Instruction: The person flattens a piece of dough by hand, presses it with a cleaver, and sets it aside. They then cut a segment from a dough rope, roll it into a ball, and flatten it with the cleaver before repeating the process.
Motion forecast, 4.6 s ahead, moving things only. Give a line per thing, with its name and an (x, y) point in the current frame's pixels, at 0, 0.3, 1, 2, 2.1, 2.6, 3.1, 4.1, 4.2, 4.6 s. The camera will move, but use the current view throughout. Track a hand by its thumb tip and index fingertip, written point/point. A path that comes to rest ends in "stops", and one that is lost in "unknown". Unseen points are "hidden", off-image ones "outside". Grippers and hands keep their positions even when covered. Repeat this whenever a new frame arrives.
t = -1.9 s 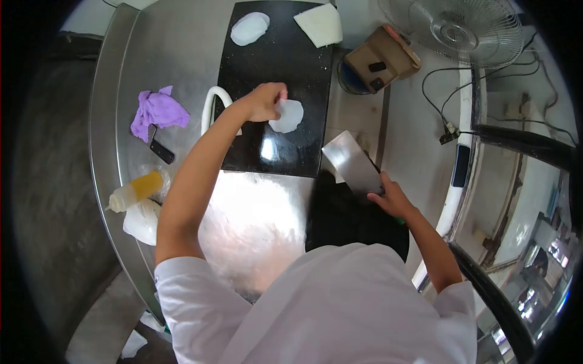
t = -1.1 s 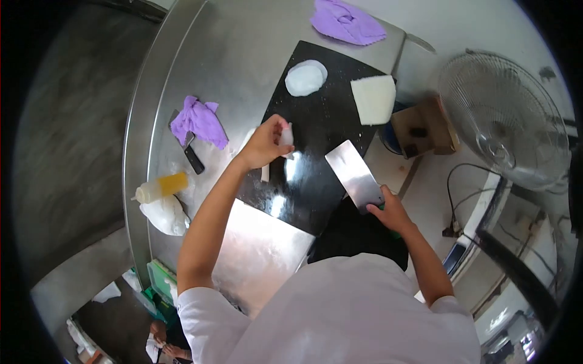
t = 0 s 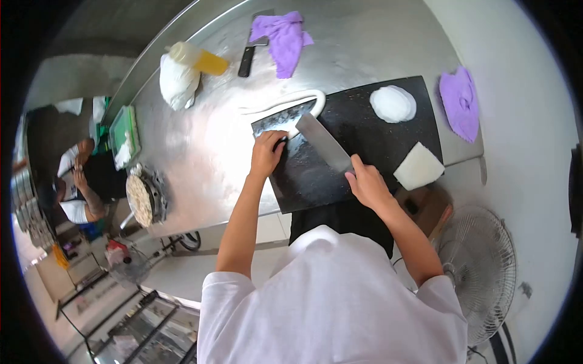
steel cleaver with green handle: (324, 144) (313, 142) (332, 182) (306, 190) (328, 203) (394, 229) (386, 213) (328, 160) (307, 152) (327, 150)
small white dough piece: hidden hidden (234, 168) (241, 196) (256, 193) (315, 195) (313, 193) (301, 195) stops
left hand: (282, 140)/(285, 132) (287, 136)/(288, 127) (243, 163)/(235, 158) (247, 192)/(247, 189) (262, 191)/(264, 186) (313, 188)/(312, 168) (313, 188)/(315, 163) (140, 163)/(139, 154) (137, 164)/(138, 155) (232, 145)/(231, 132)
right hand: (348, 172)/(354, 162) (339, 171)/(340, 161) (324, 214)/(337, 203) (299, 224)/(311, 217) (318, 234)/(331, 228) (378, 252)/(387, 249) (375, 238)/(385, 232) (317, 194)/(330, 177) (303, 191)/(316, 170) (326, 194)/(338, 173)

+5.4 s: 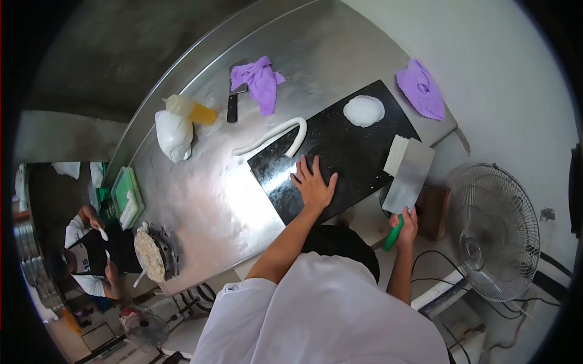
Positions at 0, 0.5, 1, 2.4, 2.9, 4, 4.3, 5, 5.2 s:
steel cleaver with green handle: (408, 177) (396, 165) (407, 172) (402, 206) (368, 264) (327, 194) (324, 199) (326, 191) (326, 197)
left hand: (336, 172)/(315, 155) (347, 192)/(327, 168) (346, 188)/(328, 165) (346, 195)/(337, 171) (344, 201)/(342, 175) (342, 190)/(345, 154) (339, 201)/(349, 165) (346, 200)/(367, 170) (337, 213)/(363, 186)
right hand: (406, 204)/(402, 200) (395, 183)/(393, 192) (400, 190)/(397, 197) (391, 220)/(392, 225) (355, 276)/(354, 281) (331, 218)/(351, 205) (323, 226)/(344, 213) (324, 216)/(348, 209) (316, 227)/(341, 216)

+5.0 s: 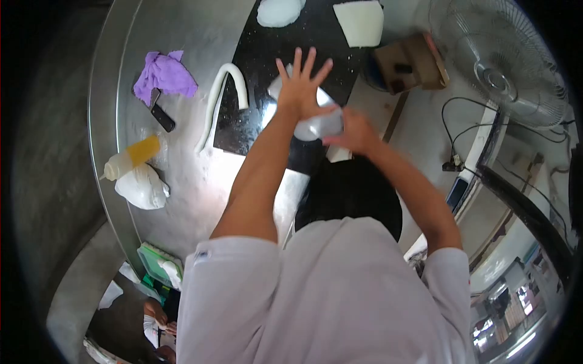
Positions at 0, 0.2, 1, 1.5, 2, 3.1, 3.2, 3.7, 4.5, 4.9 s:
steel cleaver with green handle: (308, 109) (312, 116) (315, 123) (321, 116) (326, 114) (321, 93) (324, 104) (326, 91) (317, 87) (338, 86)
left hand: (335, 104)/(332, 59) (337, 123)/(341, 77) (337, 125)/(339, 80) (347, 116)/(343, 72) (350, 114)/(347, 69) (346, 90)/(333, 45) (350, 103)/(341, 58) (353, 90)/(346, 48) (340, 100)/(356, 58) (310, 118)/(341, 115)
right hand: (326, 136)/(344, 111) (327, 151)/(343, 122) (332, 154)/(345, 125) (340, 149)/(351, 118) (347, 141)/(357, 110) (349, 122)/(352, 90) (348, 133)/(354, 102) (352, 119)/(359, 90) (330, 125)/(345, 97) (344, 117)/(354, 98)

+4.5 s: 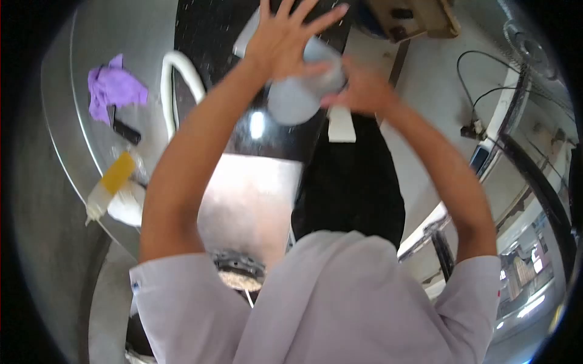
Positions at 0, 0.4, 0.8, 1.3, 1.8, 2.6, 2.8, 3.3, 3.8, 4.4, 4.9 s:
steel cleaver with green handle: (293, 53) (323, 46) (368, 149) (282, 74) (318, 120) (304, 57) (298, 27) (200, 66) (215, 80) (234, 112) (284, 139)
small white dough piece: (293, 101) (297, 117) (288, 113) (291, 114) (241, 38) outside outside stops
small white dough piece: hidden hidden hidden hidden hidden hidden hidden hidden (191, 111) (253, 171) (279, 177)
left hand: (329, 66)/(344, 6) (291, 96)/(332, 88) (293, 87)/(306, 81) (288, 95)/(301, 90) (237, 56)/(233, 37) outside (173, 75)/(157, 66) (199, 109)/(189, 106) (193, 116)/(186, 122) (250, 175)/(245, 174) (274, 181)/(273, 181)
right hand: (320, 101)/(335, 59) (337, 88)/(348, 60) (376, 184)/(384, 166) (317, 112)/(320, 89) (352, 145)/(356, 123) (359, 61)/(350, 43) (354, 33)/(343, 19) (248, 42)/(232, 26) (257, 80)/(236, 56) (278, 127)/(278, 109) (318, 161)/(322, 153)

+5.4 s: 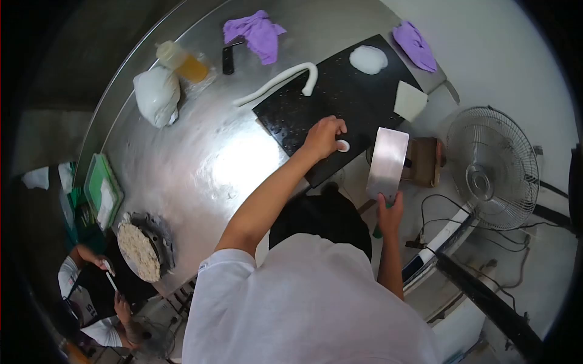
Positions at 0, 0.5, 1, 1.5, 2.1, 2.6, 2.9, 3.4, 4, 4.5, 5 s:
steel cleaver with green handle: (387, 166) (405, 165) (427, 110) (415, 95) (424, 129) (433, 114) (419, 104) (429, 118) (356, 154) (344, 139) (345, 133)
left hand: (343, 145)/(340, 129) (344, 143)/(347, 131) (373, 148)/(365, 117) (372, 147)/(362, 124) (340, 87)/(341, 86) (375, 144)/(366, 115) (372, 147)/(362, 123) (374, 143)/(368, 117) (359, 91)/(336, 73) (360, 144)/(368, 111) (362, 145)/(378, 110)
right hand: (380, 193)/(386, 191) (397, 189)/(401, 188) (421, 128)/(421, 125) (413, 107)/(412, 105) (409, 163)/(410, 162) (426, 128)/(424, 127) (412, 115)/(414, 121) (421, 130)/(417, 141) (357, 184)/(367, 179) (348, 168)/(365, 155) (343, 167)/(363, 154)

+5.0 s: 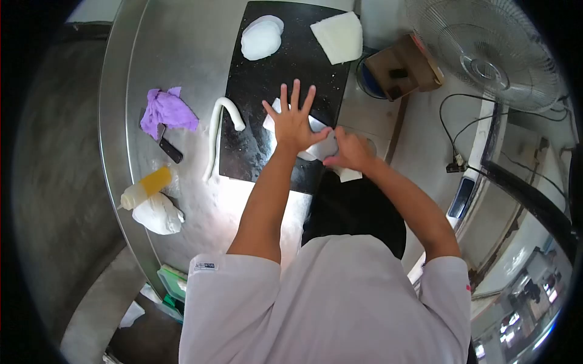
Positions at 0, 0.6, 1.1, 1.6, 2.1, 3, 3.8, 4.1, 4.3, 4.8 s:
steel cleaver with green handle: (302, 133) (303, 112) (305, 119) (309, 118) (309, 125) (308, 117) (316, 110) (318, 127) (317, 107) (315, 113)
left hand: (327, 128)/(312, 84) (327, 116)/(331, 72) (333, 116)/(323, 76) (333, 117)/(326, 75) (334, 119)/(316, 75) (330, 110)/(314, 68) (339, 105)/(321, 65) (341, 123)/(334, 82) (338, 101)/(327, 62) (336, 110)/(331, 69)
right hand: (325, 163)/(337, 133) (322, 145)/(337, 119) (332, 149)/(342, 119) (334, 144)/(341, 115) (340, 152)/(344, 120) (341, 139)/(340, 106) (346, 128)/(345, 96) (346, 149)/(349, 122) (346, 128)/(345, 96) (341, 138)/(345, 110)

